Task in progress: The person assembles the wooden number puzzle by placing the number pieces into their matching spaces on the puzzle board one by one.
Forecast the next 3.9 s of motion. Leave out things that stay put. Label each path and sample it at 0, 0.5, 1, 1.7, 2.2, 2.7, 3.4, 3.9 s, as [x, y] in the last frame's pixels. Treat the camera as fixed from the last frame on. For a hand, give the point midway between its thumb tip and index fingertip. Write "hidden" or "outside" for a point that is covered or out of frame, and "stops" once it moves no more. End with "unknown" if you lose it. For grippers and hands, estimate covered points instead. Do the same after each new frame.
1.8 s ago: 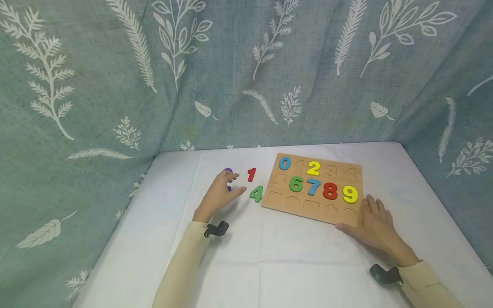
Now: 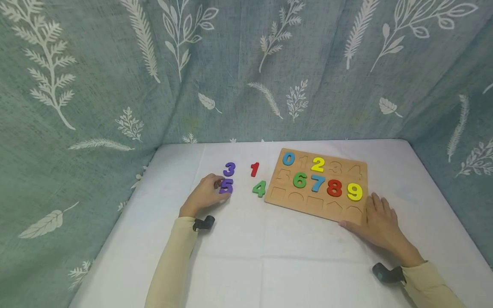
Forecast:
purple wooden number 5: [226, 186] [230, 183] [237, 176] [253, 170] [262, 170] [272, 170] [281, 172] [284, 173]
left hand: [218, 186] [221, 184] [229, 177] [244, 172] [253, 171] [263, 171] [273, 173] [276, 174]

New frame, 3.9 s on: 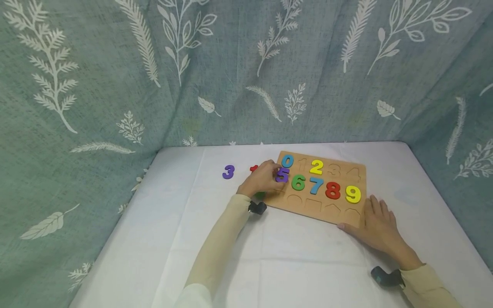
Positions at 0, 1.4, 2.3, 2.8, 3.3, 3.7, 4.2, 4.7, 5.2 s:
left hand: [274, 177] [274, 179] [257, 167] [229, 162] [220, 164] [219, 167] [218, 170] stops

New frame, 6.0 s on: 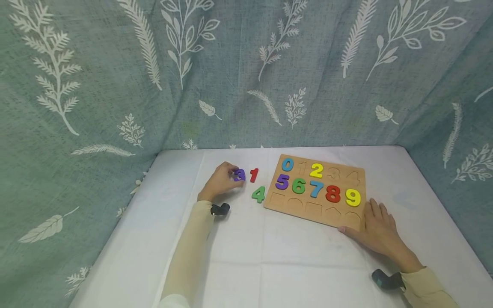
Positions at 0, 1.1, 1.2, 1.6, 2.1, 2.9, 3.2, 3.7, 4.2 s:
purple wooden number 3: [240, 175] [270, 166] [273, 165] [285, 164] [300, 165] [324, 166] [328, 168] [333, 169] [336, 171]
left hand: [232, 176] [262, 168] [265, 167] [278, 166] [293, 165] [314, 166] [320, 169] [325, 170] [327, 172]

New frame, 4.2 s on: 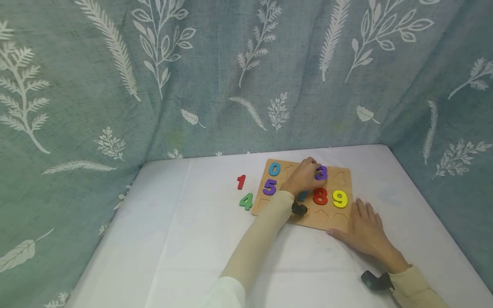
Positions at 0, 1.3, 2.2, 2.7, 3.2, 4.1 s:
left hand: [313, 174] [314, 174] [314, 174] [314, 175] [297, 161] [234, 165]

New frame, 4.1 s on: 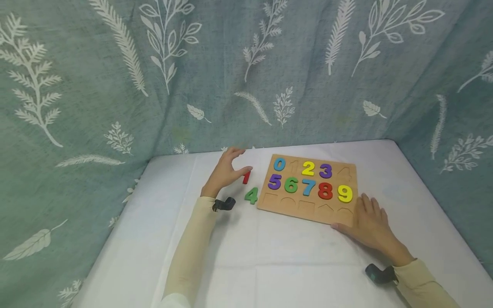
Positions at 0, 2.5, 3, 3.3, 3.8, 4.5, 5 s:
red wooden number 1: [246, 177] [245, 174] [247, 171] [249, 168] [257, 163] [270, 159] [280, 157]
left hand: [239, 160] [238, 176] [239, 174] [242, 171] [249, 166] [262, 162] [272, 160]

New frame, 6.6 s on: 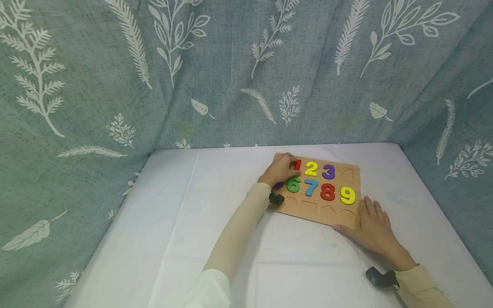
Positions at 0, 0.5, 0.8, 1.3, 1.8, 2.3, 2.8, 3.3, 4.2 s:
left hand: [291, 167] [291, 168] [291, 168] [291, 167] [275, 155] [249, 171] [243, 188] [244, 194] [245, 195]

